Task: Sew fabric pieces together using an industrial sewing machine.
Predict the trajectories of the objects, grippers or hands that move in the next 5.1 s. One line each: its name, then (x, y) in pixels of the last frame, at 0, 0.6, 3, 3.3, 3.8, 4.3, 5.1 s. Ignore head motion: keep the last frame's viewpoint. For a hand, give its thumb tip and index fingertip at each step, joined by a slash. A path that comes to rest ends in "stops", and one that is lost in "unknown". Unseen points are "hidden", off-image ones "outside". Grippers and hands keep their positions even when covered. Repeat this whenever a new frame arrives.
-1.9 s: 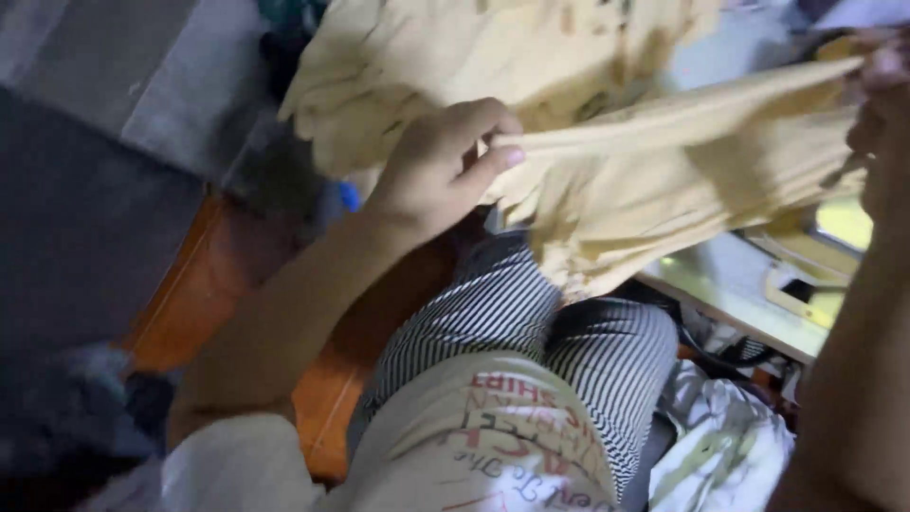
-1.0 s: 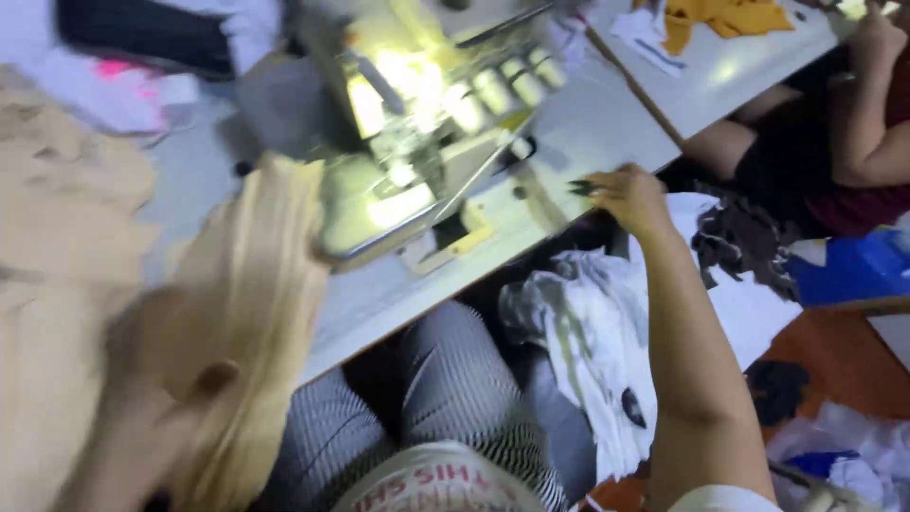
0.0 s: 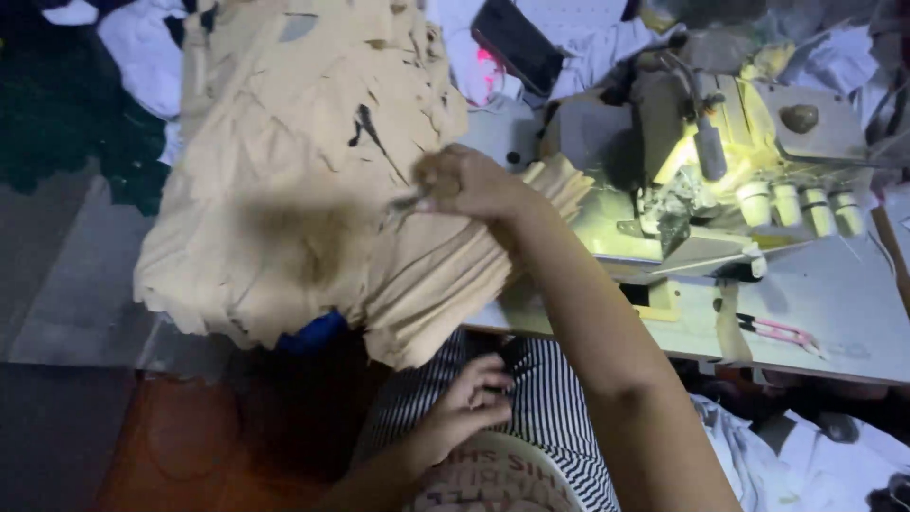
stack of beige fabric pieces: (448, 270) (439, 365) (866, 267) stops
beige shirt body with black print: hidden hidden (308, 54) outside (459, 207) (565, 323) (623, 401)
left hand: (508, 415)/(502, 375) (450, 408)/(438, 370) (332, 35)/outside outside (496, 85)/(478, 92) (604, 282)/(596, 289) (570, 428)/(569, 424)
right hand: (419, 213)/(419, 180) (471, 408)/(462, 352) (624, 343)/(634, 343) (491, 281)/(498, 273) (491, 172)/(483, 148) (594, 322)/(634, 274) (731, 371)/(731, 373)

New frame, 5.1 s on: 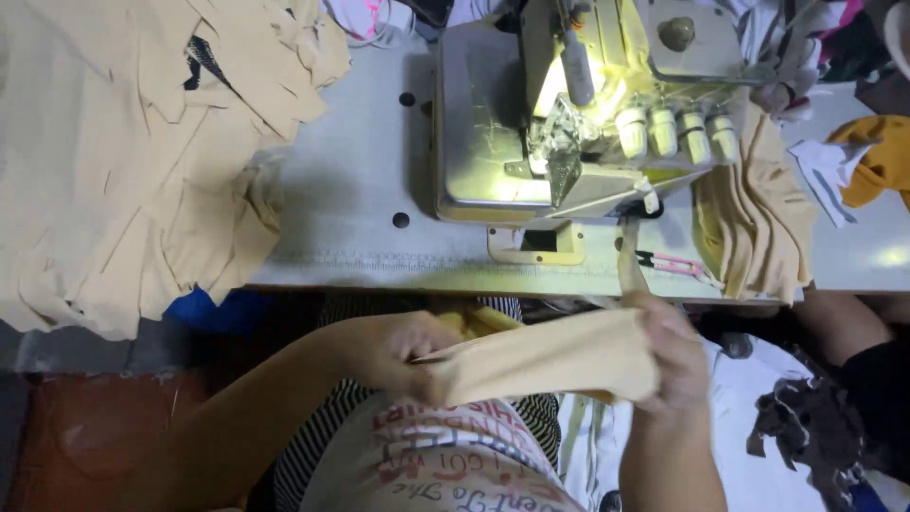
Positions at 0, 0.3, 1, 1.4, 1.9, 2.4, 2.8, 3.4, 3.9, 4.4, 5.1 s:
beige shirt body with black print: (533, 356) (466, 316) (453, 232) (486, 223) (448, 208) (448, 208) (448, 208) (448, 208) (448, 208) (412, 238) (398, 201)
beige fabric piece: hidden hidden hidden (782, 165) (780, 163) (586, 290) (535, 276) (475, 222) (482, 227) (485, 227) (482, 192)
left hand: (449, 396)/(457, 390) (181, 180)/(234, 176) (473, 68)/(465, 69) (441, 127)/(441, 104) (557, 266)/(572, 280) (597, 296)/(601, 233) (504, 232)/(518, 205) (497, 154)/(494, 117) (490, 151)/(486, 129) (492, 158)/(493, 156) (537, 222)/(525, 167)

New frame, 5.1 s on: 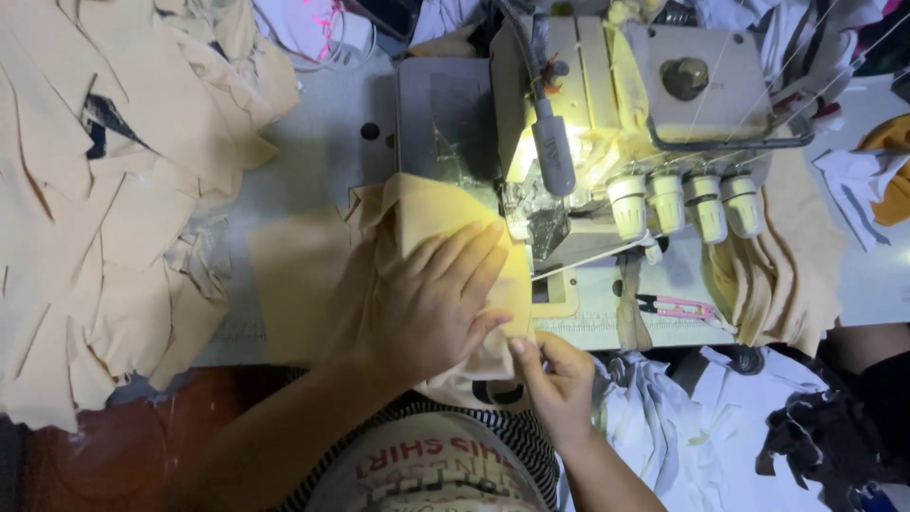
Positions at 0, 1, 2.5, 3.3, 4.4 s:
beige shirt body with black print: (355, 284) (384, 316) (375, 279) (371, 261) (348, 272)
beige fabric piece: (455, 270) (466, 272) (469, 276) (465, 247) (459, 257)
left hand: (518, 319)/(503, 246) (423, 189)/(406, 130) (512, 418)/(495, 425) (509, 343)/(511, 353) (458, 302)/(462, 296)
right hand: (516, 345)/(519, 377) (530, 343)/(527, 353) (512, 417)/(499, 421) (512, 330)/(505, 344) (469, 415)/(460, 406)

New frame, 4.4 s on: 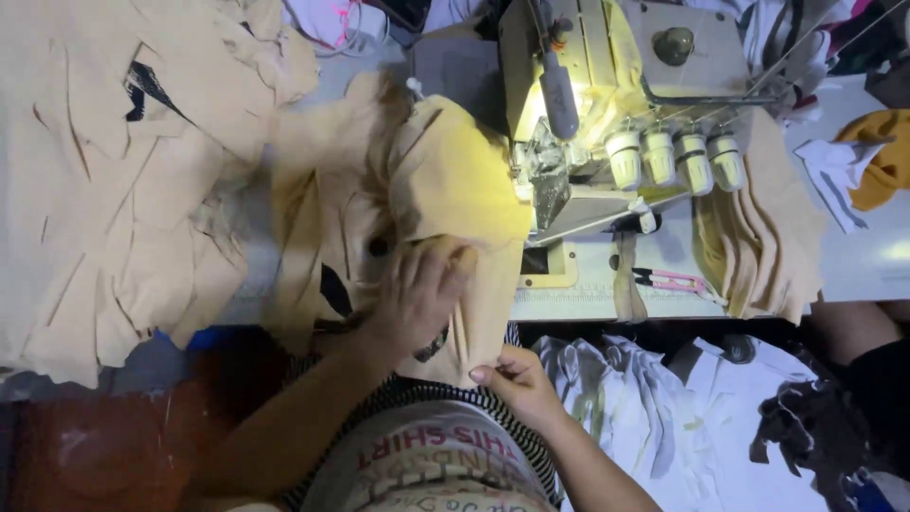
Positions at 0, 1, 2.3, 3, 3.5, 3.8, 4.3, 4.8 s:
beige shirt body with black print: (363, 235) (368, 228) (361, 220) (365, 236) (369, 242) (373, 235) (372, 240) (376, 211)
beige fabric piece: (466, 220) (473, 222) (461, 209) (470, 219) (471, 216) (470, 213) (458, 179) (442, 113)
left hand: (466, 260)/(471, 252) (493, 300)/(490, 328) (463, 289)/(472, 282) (487, 357)/(490, 357) (496, 373)/(493, 372) (402, 299)/(367, 263) (501, 272)/(515, 256) (476, 202)/(484, 165)
right hand: (475, 373)/(465, 367) (495, 368)/(500, 378) (489, 319)/(486, 327) (487, 366)/(488, 374) (506, 365)/(501, 343) (515, 372)/(496, 360) (526, 287)/(514, 279) (526, 237)/(542, 212)

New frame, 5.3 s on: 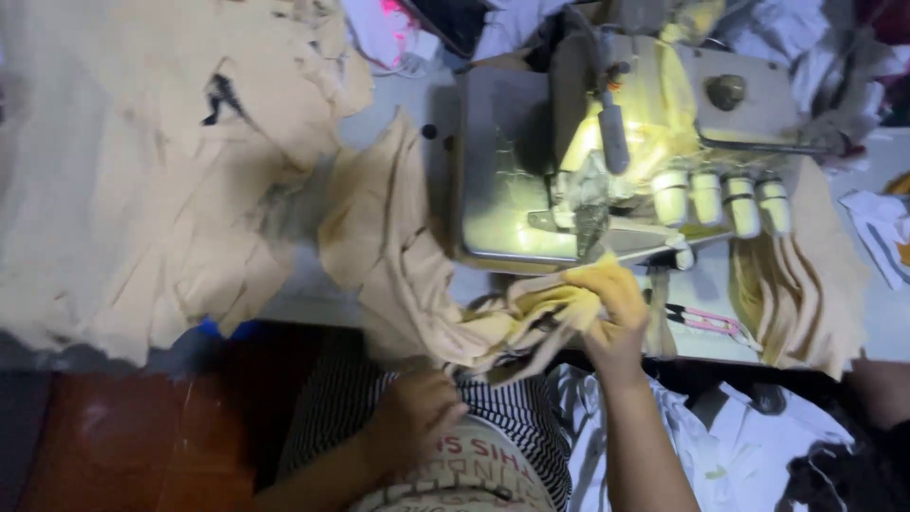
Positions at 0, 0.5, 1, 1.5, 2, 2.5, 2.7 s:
beige shirt body with black print: (434, 284) (411, 248) (558, 410) (469, 302) (486, 280) (480, 255) (480, 255)
beige fabric piece: (569, 292) (546, 318) hidden hidden hidden hidden hidden
black smartphone: (448, 20) (448, 20) (448, 20) (448, 20) (448, 20) outside outside
left hand: (457, 393)/(453, 388) (400, 380)/(397, 381) (303, 476)/(309, 470) (516, 142)/(515, 142) (512, 103)/(512, 104) outside outside
right hand: (575, 303)/(572, 281) (387, 335)/(364, 324) (815, 431)/(806, 441) (567, 447)/(566, 446) (636, 355)/(644, 346) (621, 312)/(613, 297) (617, 313)/(610, 298)

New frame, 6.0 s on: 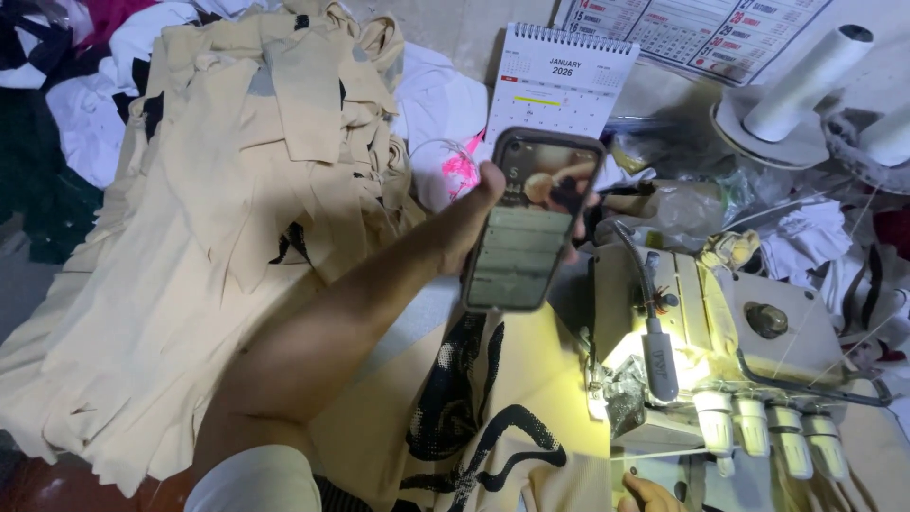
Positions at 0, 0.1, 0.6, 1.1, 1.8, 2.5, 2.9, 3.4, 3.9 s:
beige shirt body with black print: (498, 412) (498, 412) (498, 412) (498, 412) (498, 412) (498, 412) (498, 412) (465, 431) (472, 406)
beige fabric piece: hidden hidden hidden outside outside outside (525, 444) (529, 457) (549, 434)
black smartphone: (529, 220) (516, 186) (492, 155) (467, 155) (516, 199) stops
left hand: (484, 172)/(586, 205) (471, 131)/(525, 166) (486, 125)/(465, 139) (440, 155)/(419, 144) outside outside (541, 359)/(543, 330) (553, 367)/(552, 366) (599, 496)/(589, 411)
right hand: (626, 498)/(626, 474) (627, 489)/(624, 471) (628, 491)/(621, 473) (680, 506)/(679, 495) outside outside (538, 489)/(536, 486) (564, 485)/(591, 463) outside

